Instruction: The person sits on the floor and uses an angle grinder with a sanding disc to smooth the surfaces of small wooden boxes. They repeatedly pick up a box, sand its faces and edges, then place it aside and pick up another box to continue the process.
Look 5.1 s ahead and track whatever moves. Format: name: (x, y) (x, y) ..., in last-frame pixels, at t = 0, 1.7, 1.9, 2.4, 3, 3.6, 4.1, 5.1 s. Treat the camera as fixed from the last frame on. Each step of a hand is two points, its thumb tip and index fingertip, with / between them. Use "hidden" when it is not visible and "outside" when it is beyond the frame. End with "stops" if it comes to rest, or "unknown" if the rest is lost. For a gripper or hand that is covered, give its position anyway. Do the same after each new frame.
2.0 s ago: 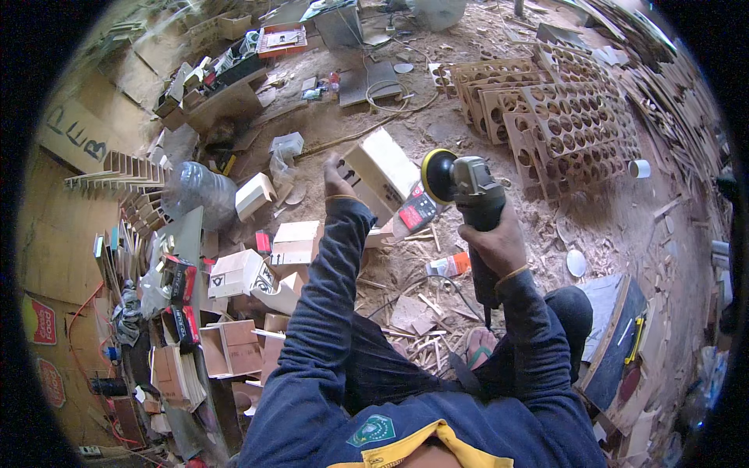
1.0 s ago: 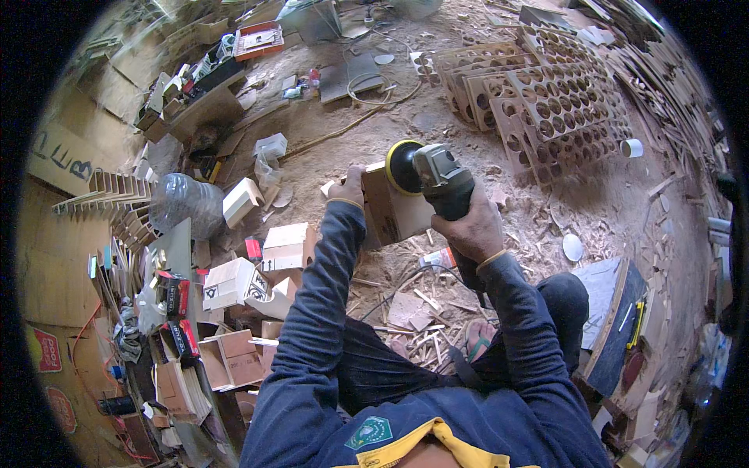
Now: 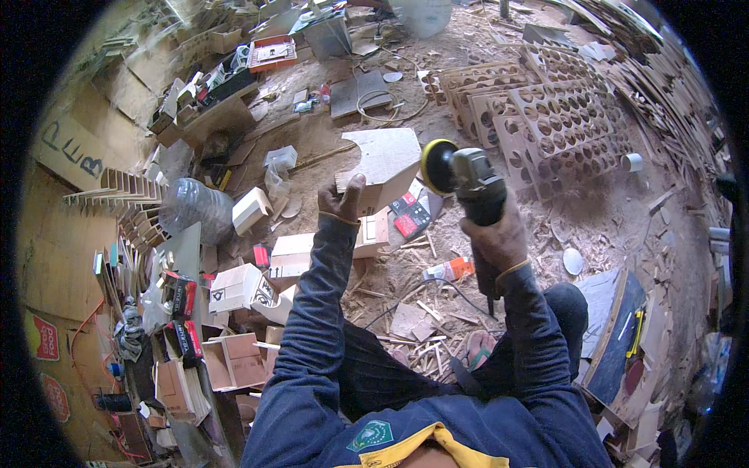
angle grinder with yellow sanding disc: (477, 193) (472, 200) (464, 191) (467, 191) (481, 194) (461, 178) (481, 202) (515, 223)
small pale wooden box with curved cutout: (379, 167) (373, 159) (375, 159) (384, 157) (383, 157) (396, 172) (338, 155) (241, 194)
left hand: (356, 174)/(357, 175) (320, 169)/(336, 158) (328, 170)/(346, 160) (338, 168)/(356, 162) (325, 168)/(347, 159) (349, 178)/(371, 173) (285, 173)/(306, 158) (236, 212)/(246, 214)
right hand: (464, 217)/(485, 192) (458, 219)/(465, 200) (447, 212)/(456, 188) (448, 219)/(464, 191) (463, 214)/(476, 196) (445, 207)/(466, 183) (468, 219)/(476, 213) (505, 239)/(516, 237)

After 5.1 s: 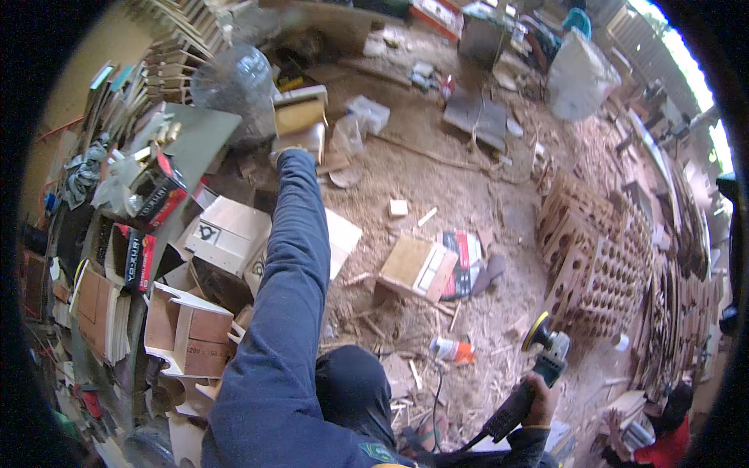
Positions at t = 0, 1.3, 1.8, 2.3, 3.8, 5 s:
angle grinder with yellow sanding disc: (548, 365) (479, 337) (449, 323) (434, 317) (440, 326) (443, 338)
small pale wooden box with curved cutout: (301, 115) (337, 105) stops
left hand: (280, 128)/(285, 135) (412, 253)/(391, 232) (410, 251)/(387, 233) (407, 251)/(388, 232) (400, 242)/(393, 235) (399, 245)/(394, 239)
right hand: (533, 374)/(537, 374) (461, 349)/(479, 339) (429, 338)/(460, 331) (421, 337)/(448, 329) (433, 351)/(458, 327) (440, 360)/(460, 337)

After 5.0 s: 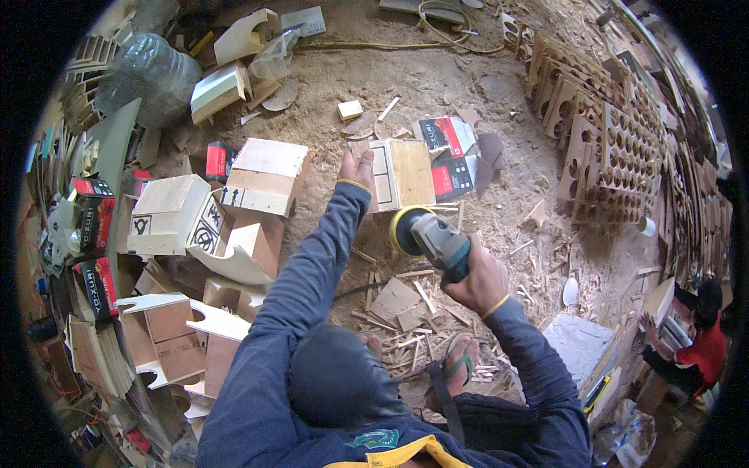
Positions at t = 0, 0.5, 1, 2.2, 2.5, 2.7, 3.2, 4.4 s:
angle grinder with yellow sanding disc: (445, 248) (478, 199) (555, 185) (566, 178) (553, 178) (562, 175) (578, 188) (576, 190)
small wooden box with black rectangle markings: (397, 175) (400, 163) (412, 157) (443, 164) (443, 170) (451, 173) (449, 142) (456, 121)
left hand: (365, 151)/(360, 147) (371, 116)/(359, 130) (369, 97)/(364, 116) (398, 102)/(393, 116) (403, 106)/(398, 128) (413, 106)/(402, 122) (416, 95)/(403, 108) (410, 65)/(395, 74)
right hand: (448, 276)/(465, 242) (458, 231)/(491, 207) (524, 207)/(562, 201) (544, 209)/(576, 189) (533, 215)/(563, 190) (540, 209)/(570, 185) (552, 210)/(582, 190) (552, 211)/(573, 196)

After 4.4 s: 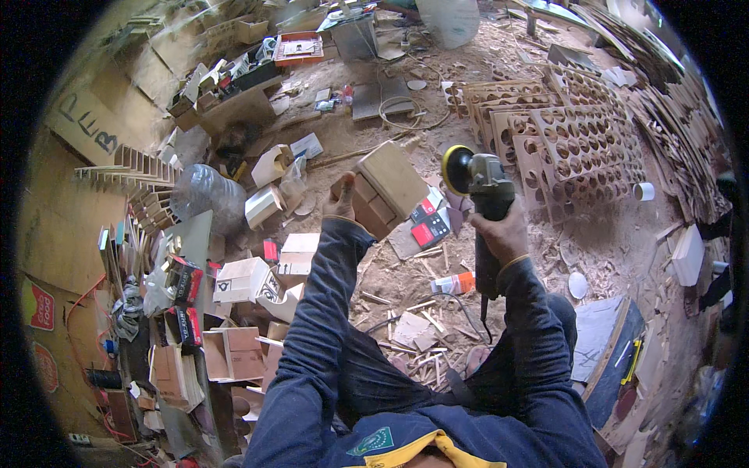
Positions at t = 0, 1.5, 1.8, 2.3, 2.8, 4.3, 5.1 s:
angle grinder with yellow sanding disc: (490, 193) (492, 198) (477, 201) (457, 206) (466, 203) (471, 200) (478, 202)
small wooden box with black rectangle markings: (386, 190) (371, 184) (376, 182) (364, 175) (377, 173) stops
left hand: (346, 172)/(349, 177) (303, 173)/(332, 168) (320, 184)/(339, 174) (333, 187)/(342, 179) (336, 185)/(346, 175) (341, 180)/(350, 178) (340, 181)/(350, 177)
right hand: (475, 216)/(494, 198) (474, 217)/(495, 200) (460, 226)/(468, 206) (441, 235)/(452, 207) (450, 231)/(460, 208) (456, 227)/(462, 207) (461, 226)/(469, 207)

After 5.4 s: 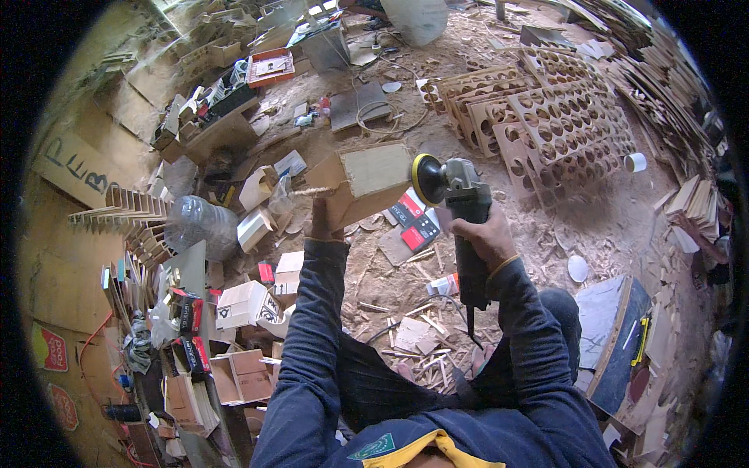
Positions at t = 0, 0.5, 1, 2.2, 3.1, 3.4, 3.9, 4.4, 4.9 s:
angle grinder with yellow sanding disc: (467, 199) (451, 201) (437, 206) (480, 186) (480, 201) (458, 202) (463, 196) (463, 201) (431, 208)
small wooden box with black rectangle markings: (359, 183) (360, 185) (358, 189) (394, 208) (329, 181) (343, 187) (363, 196) (363, 191) (357, 187)
left hand: (321, 196)/(330, 190) (324, 196)/(335, 184) (336, 198)/(344, 200) (342, 202)/(351, 206) (293, 191)/(307, 178) (298, 198)/(311, 184) (315, 205)/(327, 190) (317, 201)/(330, 190) (325, 197)/(338, 185)
right hand: (452, 224)/(458, 204) (436, 231)/(445, 207) (425, 243)/(434, 211) (460, 215)/(475, 188) (465, 224)/(474, 206) (448, 231)/(456, 204) (453, 221)/(459, 200) (448, 227)/(460, 203) (418, 246)/(434, 213)

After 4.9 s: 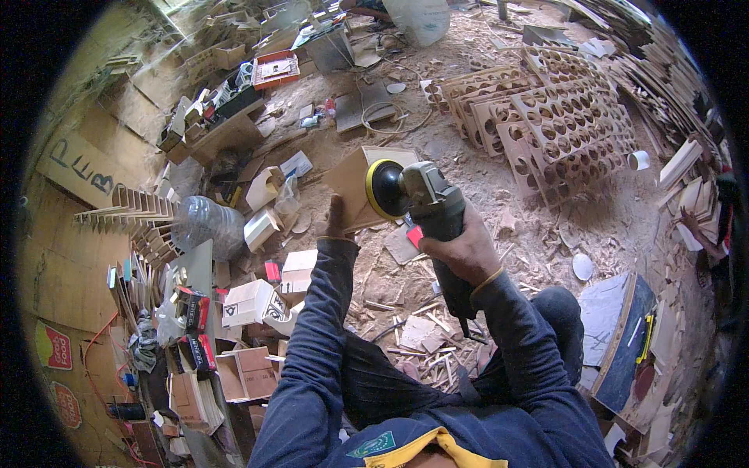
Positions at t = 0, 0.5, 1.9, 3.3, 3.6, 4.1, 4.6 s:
angle grinder with yellow sanding disc: (435, 205) (481, 203) (487, 202) (447, 216) (444, 209) (451, 210) (431, 216)
small wooden box with black rectangle markings: (363, 185) (372, 185) (309, 197) (235, 213) stops
small wooden box with black arrow marking: (298, 270) (298, 270) (298, 270) (298, 270) (313, 249) (355, 171) (360, 173)
left hand: (331, 196)/(344, 185) (322, 194)/(343, 181) (306, 192)/(312, 188) (407, 223)/(393, 198) (393, 182)/(374, 167) (329, 176)/(318, 178) (337, 174)/(330, 179)
right hand: (423, 243)/(439, 210) (466, 223)/(484, 206) (477, 219)/(483, 213) (425, 240)/(458, 220) (429, 236)/(460, 211) (439, 239)/(460, 205) (429, 242)/(446, 214)

